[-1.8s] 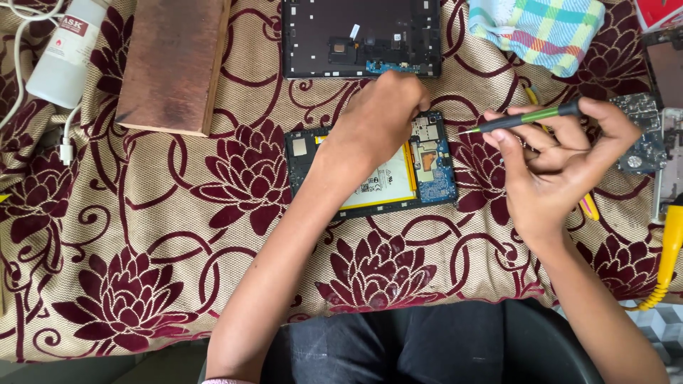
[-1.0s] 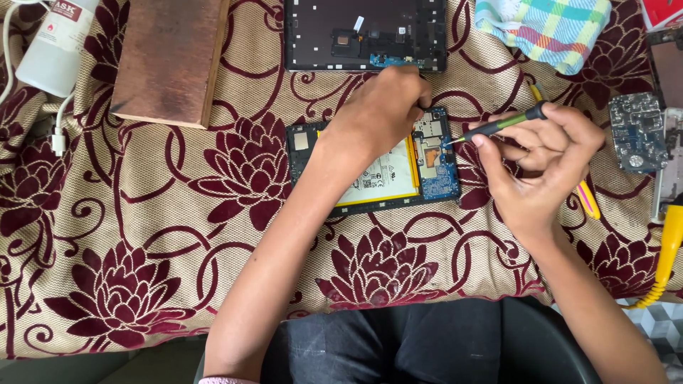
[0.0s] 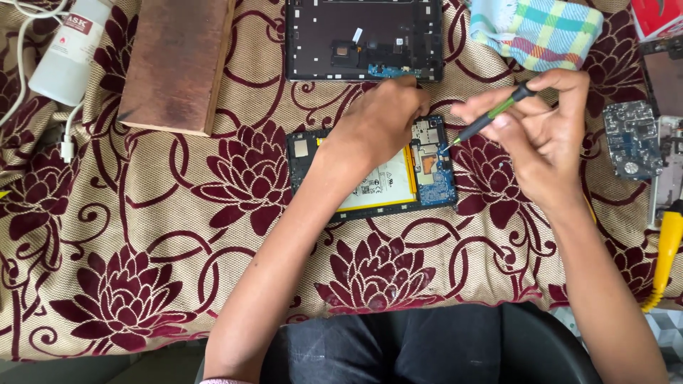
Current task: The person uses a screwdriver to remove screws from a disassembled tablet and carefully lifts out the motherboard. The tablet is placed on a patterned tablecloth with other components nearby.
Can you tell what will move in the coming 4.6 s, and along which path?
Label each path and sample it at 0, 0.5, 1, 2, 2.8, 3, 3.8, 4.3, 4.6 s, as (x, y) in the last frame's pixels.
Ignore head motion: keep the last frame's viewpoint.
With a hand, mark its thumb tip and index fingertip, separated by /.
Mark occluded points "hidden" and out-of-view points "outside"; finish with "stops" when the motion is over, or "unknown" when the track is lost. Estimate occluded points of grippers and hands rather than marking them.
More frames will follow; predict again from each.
green and black screwdriver: (489, 116) (491, 116) (484, 123) (486, 115) (496, 114) (534, 103) (582, 87) (571, 86) (578, 85)
left hand: (402, 117)/(422, 112) (433, 137)/(442, 114) (435, 145)/(442, 110) (429, 153)/(447, 136) (437, 157)/(448, 139) (439, 146)/(446, 144) (448, 134)/(449, 134) (438, 138)/(443, 135) (428, 137)/(452, 119)
right hand: (490, 118)/(530, 86) (483, 126)/(528, 88) (471, 135)/(521, 96) (478, 129)/(529, 89) (480, 128)/(545, 90) (507, 115)/(588, 89) (553, 99)/outside (548, 98)/(657, 79) (550, 99)/(672, 73)

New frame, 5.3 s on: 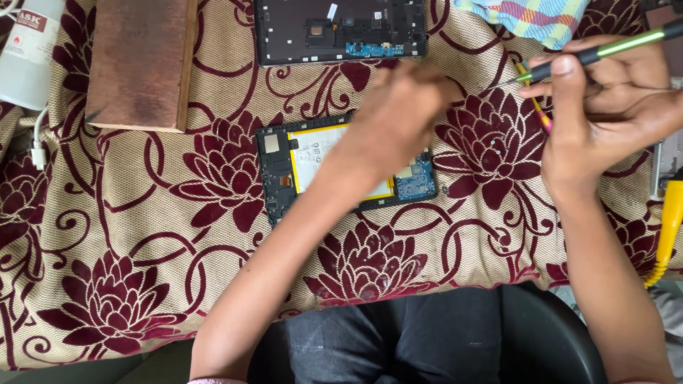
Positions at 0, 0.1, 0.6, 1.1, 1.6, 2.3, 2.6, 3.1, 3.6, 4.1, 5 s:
green and black screwdriver: (592, 54) (564, 57) (489, 79) (465, 96) (455, 102) (444, 112) (451, 105) (459, 101) (453, 105) (452, 101) (437, 70)
opened tablet with battery and blue motherboard: (347, 164) (347, 164) (346, 166) (345, 165) (344, 165) (344, 166) (345, 166) (343, 166) (343, 165) (340, 164) (341, 144)
left hand: (415, 117)/(457, 93) (402, 99)/(436, 77) (396, 98)/(406, 88) (396, 101)/(403, 84) (398, 104)/(403, 84) (397, 103)/(404, 83) (398, 101)/(403, 83) (398, 102)/(403, 85) (404, 101)/(406, 85) (393, 208)/(403, 109) (396, 189)/(403, 78)
right hand: (564, 65)/(643, 53) (540, 72)/(633, 45) (471, 91)/(540, 60) (448, 110)/(505, 69) (442, 116)/(490, 78) (434, 129)/(469, 89) (436, 116)/(483, 83) (439, 116)/(498, 77) (437, 124)/(485, 77) (438, 116)/(481, 81) (423, 84)/(464, 38)

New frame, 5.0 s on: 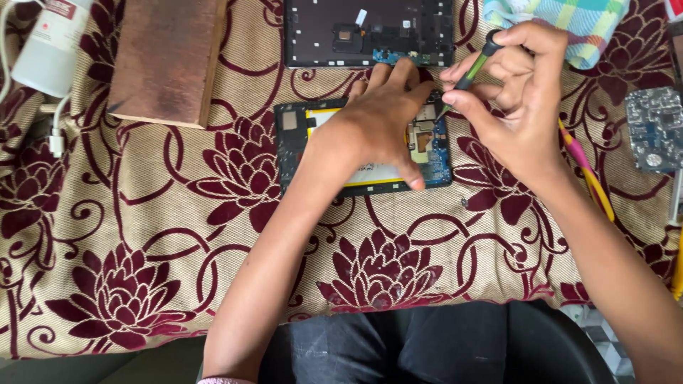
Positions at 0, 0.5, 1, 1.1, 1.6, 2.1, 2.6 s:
green and black screwdriver: (468, 77) (475, 83) (472, 88) (472, 91) (480, 87) (476, 88) (485, 86)
left hand: (412, 194)/(427, 83) (405, 205)/(425, 93) (415, 180)/(433, 84) (421, 145)/(441, 85) (400, 106)/(426, 114) (405, 112)/(423, 114) (406, 112)/(425, 116)
right hand: (451, 91)/(502, 47) (464, 99)/(517, 45) (469, 102)/(510, 58) (464, 108)/(511, 62) (469, 100)/(523, 54) (468, 103)/(518, 60) (480, 91)/(538, 61)

